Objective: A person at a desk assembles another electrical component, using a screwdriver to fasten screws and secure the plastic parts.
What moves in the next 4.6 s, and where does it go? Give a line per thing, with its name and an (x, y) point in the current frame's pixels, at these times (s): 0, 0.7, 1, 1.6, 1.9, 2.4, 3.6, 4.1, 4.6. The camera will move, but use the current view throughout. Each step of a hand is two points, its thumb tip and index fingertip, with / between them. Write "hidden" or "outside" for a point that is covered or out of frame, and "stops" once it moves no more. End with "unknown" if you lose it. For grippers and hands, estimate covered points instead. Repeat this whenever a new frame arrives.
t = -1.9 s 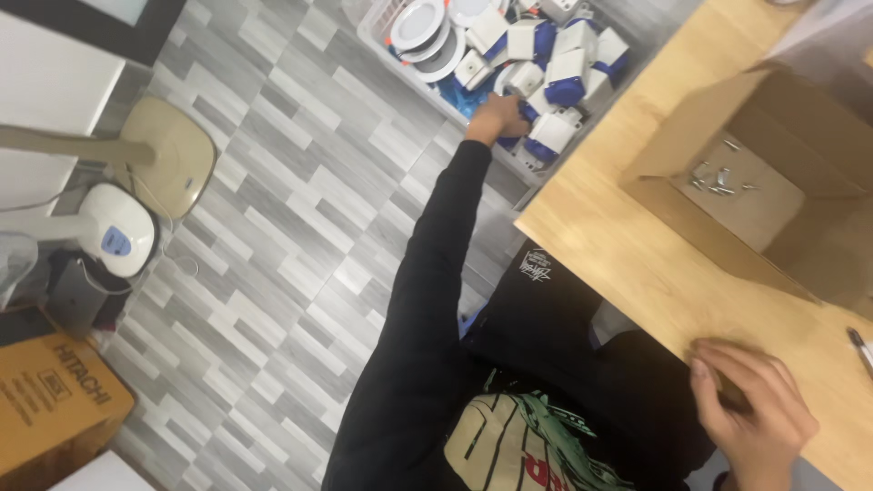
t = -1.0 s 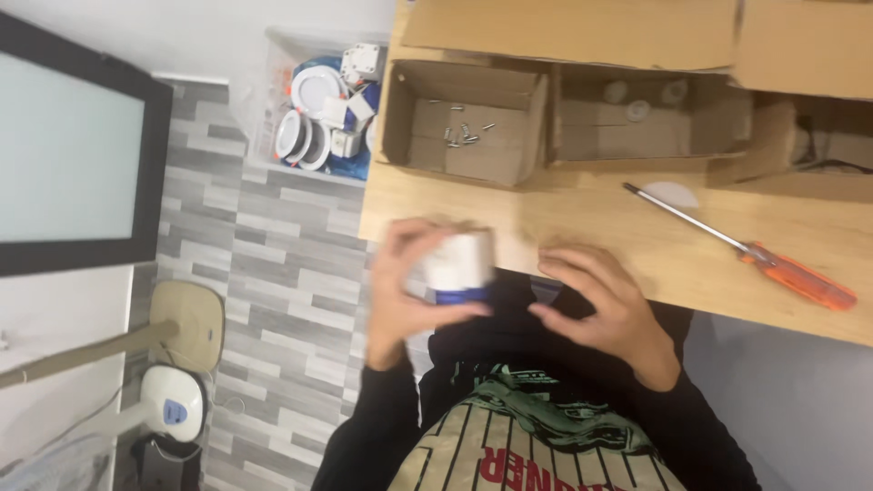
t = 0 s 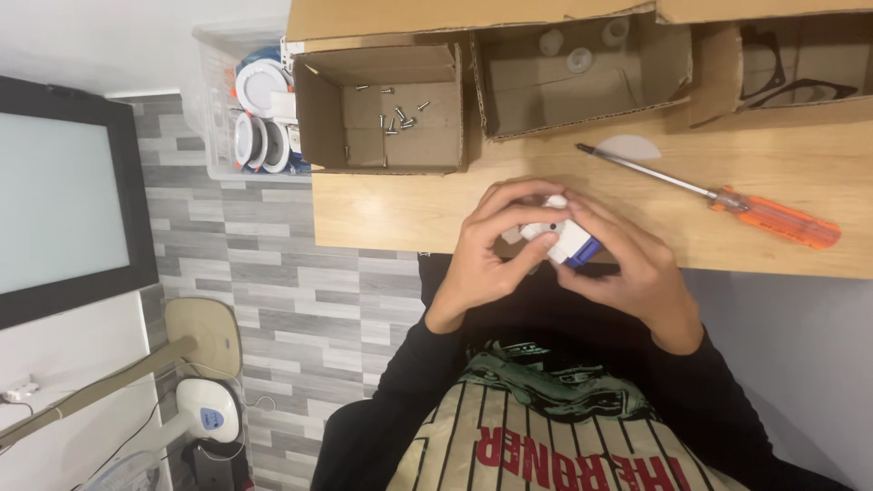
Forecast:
orange-handled screwdriver: (712, 195) (712, 195) (712, 195) (712, 195) (712, 195) (712, 195) (712, 195) (714, 197) (798, 229)
round white plastic cap: (551, 226) (551, 229) (552, 229) (553, 229) (554, 228) hidden (547, 84) stops
left hand: (558, 238)/(568, 213) (563, 250)/(567, 210) (566, 253)/(549, 217) (565, 251)/(563, 207) (563, 254)/(534, 241) (569, 246)/(578, 224) (590, 286)/(594, 241) (574, 270)/(587, 235) (575, 252)/(580, 208)
right hand: (545, 255)/(566, 203) (544, 256)/(565, 202) (548, 258)/(568, 205) (551, 260)/(571, 204) (553, 261)/(574, 206) (552, 260)/(570, 207) (646, 258)/(684, 209) (766, 226)/(793, 211) (824, 260)/(797, 247)

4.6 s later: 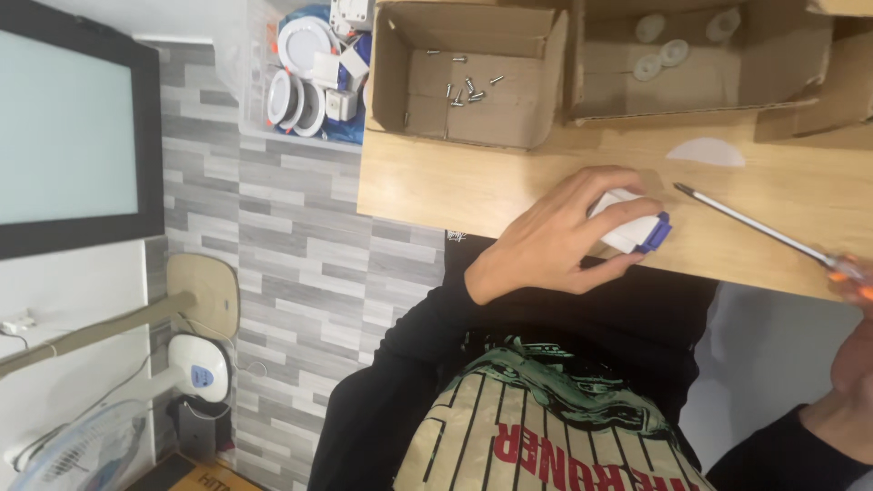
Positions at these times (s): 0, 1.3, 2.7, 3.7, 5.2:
orange-handled screwdriver: (829, 262) (790, 301) (780, 297) stops
left hand: (640, 254)/(659, 207) (638, 243)/(641, 194) (639, 241)/(642, 193) (639, 241)/(643, 194) (625, 243)/(638, 191)
right hand: (855, 296)/(829, 280) outside (839, 330)/(863, 323) (854, 332)/(846, 302) outside/(844, 303)

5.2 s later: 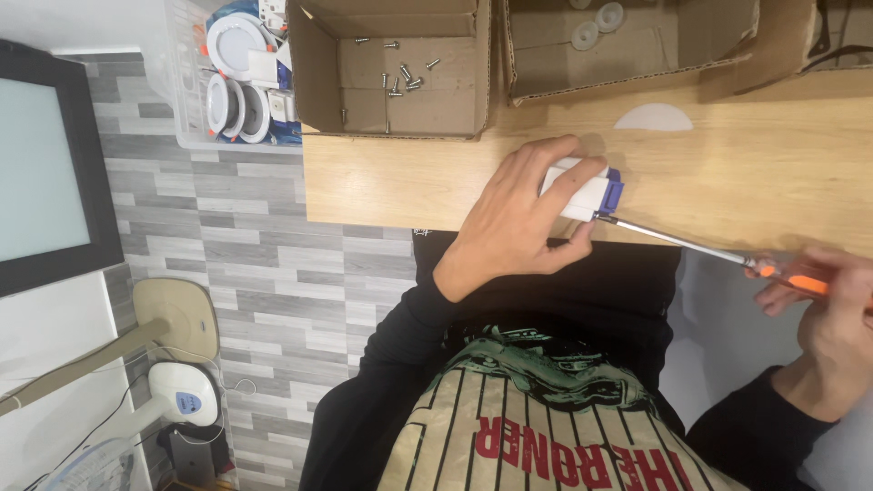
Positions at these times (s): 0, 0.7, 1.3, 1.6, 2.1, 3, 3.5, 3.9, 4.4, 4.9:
white and blue socket housing: (582, 190) (586, 189) (585, 188) (586, 189) (587, 188) (587, 199) (600, 196) (600, 196) (598, 201) (589, 195)
orange-handled screwdriver: (747, 262) (749, 258) (754, 259) (755, 261) (744, 261) (747, 285) (758, 287) (795, 262) (771, 271) (746, 263)
small silver screw: (597, 215) (595, 215) (597, 213) (597, 214) (591, 211) (619, 237) (418, 106) hidden hidden hidden
left hand: (590, 221)/(598, 166) (590, 218)/(600, 161) (589, 216)/(596, 161) (591, 219)/(597, 163) (595, 217)/(598, 163) (607, 237)/(612, 229) (420, 107)/(405, 119) (546, 226)/(524, 188) (621, 244)/(609, 178) (603, 225)/(599, 192)
right hand: (843, 277)/(810, 254) (848, 278)/(815, 247) (836, 291)/(822, 255) (826, 281)/(822, 259) (817, 279)/(810, 261) (800, 320)/(822, 319) (822, 319)/(835, 311) (854, 317)/(817, 292) (868, 309)/(823, 281) (843, 296)/(844, 273)

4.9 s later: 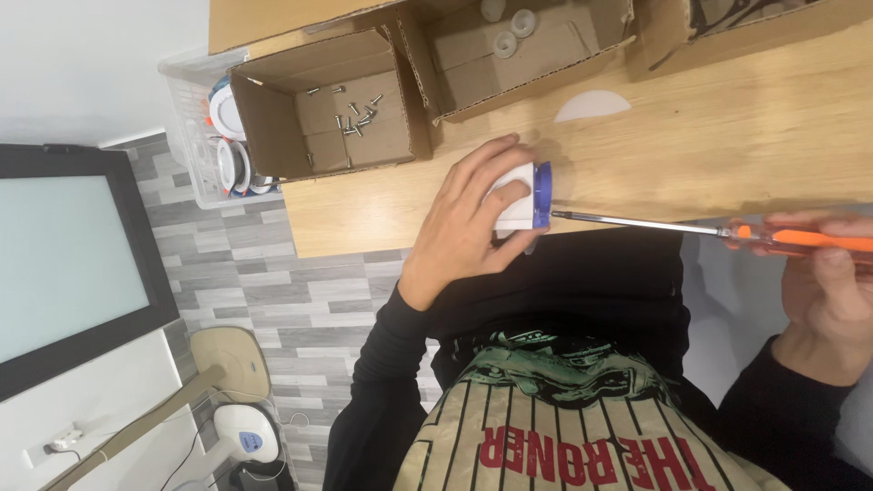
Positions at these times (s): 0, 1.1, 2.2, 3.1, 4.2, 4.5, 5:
orange-handled screwdriver: (724, 232) (700, 223) (694, 225) (699, 223) stops
left hand: (543, 222)/(530, 191) (539, 218)/(543, 188) (543, 217)/(544, 185) (544, 217)/(545, 185) (524, 208)/(543, 185) stops
right hand: (833, 250)/(826, 226) (752, 247)/(782, 243) (756, 240)/(761, 225) (779, 250)/(770, 215) (759, 251)/(785, 236) (776, 226)/(765, 211) (785, 240)/(771, 214)

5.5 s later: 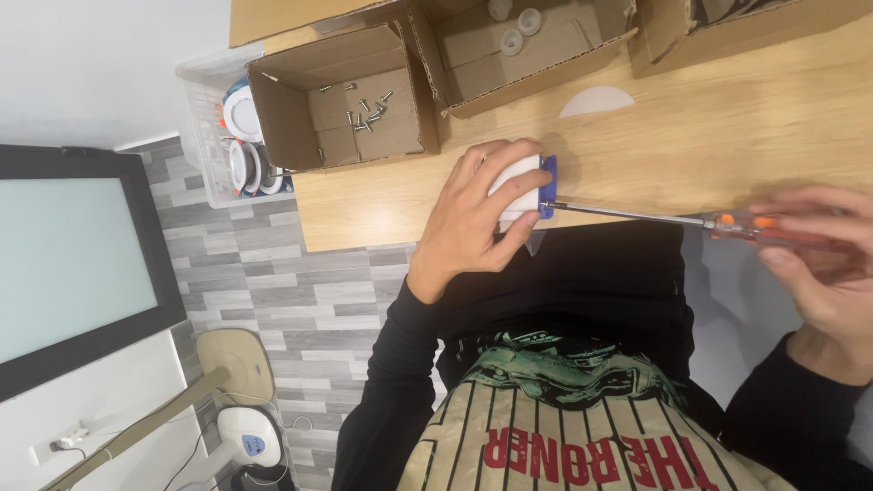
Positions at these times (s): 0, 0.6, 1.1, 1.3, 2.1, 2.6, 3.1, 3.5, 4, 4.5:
orange-handled screwdriver: (707, 224) (707, 224) (712, 225) (710, 227) (738, 225) (751, 216) (762, 200) (738, 215) (722, 214) (709, 214)
small silver screw: (546, 205) (548, 206) (549, 205) (550, 203) (554, 211) (362, 122) hidden hidden hidden hidden
left hand: (536, 208)/(547, 182) (540, 209)/(547, 181) (544, 207)/(546, 182) (541, 203)/(544, 180) (548, 213)/(550, 206) (367, 128)/(357, 141) (548, 231)/(521, 168) (553, 217)/(534, 163) (545, 205)/(534, 179) (534, 209)/(544, 179)
right hand: (770, 253)/(783, 219) (789, 231)/(777, 209) (767, 249)/(798, 230) (793, 236)/(780, 210) (813, 249)/(817, 241) (823, 248)/(832, 233) (849, 235)/(843, 207) (847, 237)/(833, 212) (827, 234)/(820, 214) (817, 223)/(798, 203)

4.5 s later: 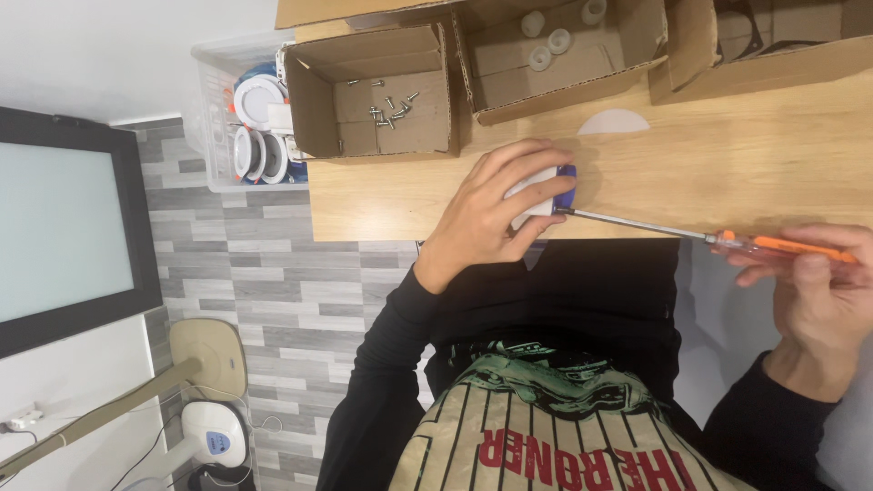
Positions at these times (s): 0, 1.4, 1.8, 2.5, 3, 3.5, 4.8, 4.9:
orange-handled screwdriver: (711, 239) (704, 239) (704, 241) (708, 235) (707, 228) (701, 210) (700, 193) (699, 185)
small silver screw: (558, 210) (561, 210) (561, 208) (560, 207) (558, 203) (550, 190) (548, 175) (547, 166)
left hand: (559, 213)/(571, 186) (554, 211)/(572, 184) (550, 209)/(572, 185) (553, 208)/(572, 184) (551, 210)/(570, 189) (549, 210)/(566, 189) (545, 197)/(565, 178) (545, 194)/(564, 176)
right hand: (811, 254)/(794, 235) (785, 244)/(777, 233) (800, 247)/(773, 227) (788, 247)/(782, 225) (765, 254)/(788, 226) (756, 228)/(782, 214) (774, 177)/(770, 172) (766, 175)/(774, 172)

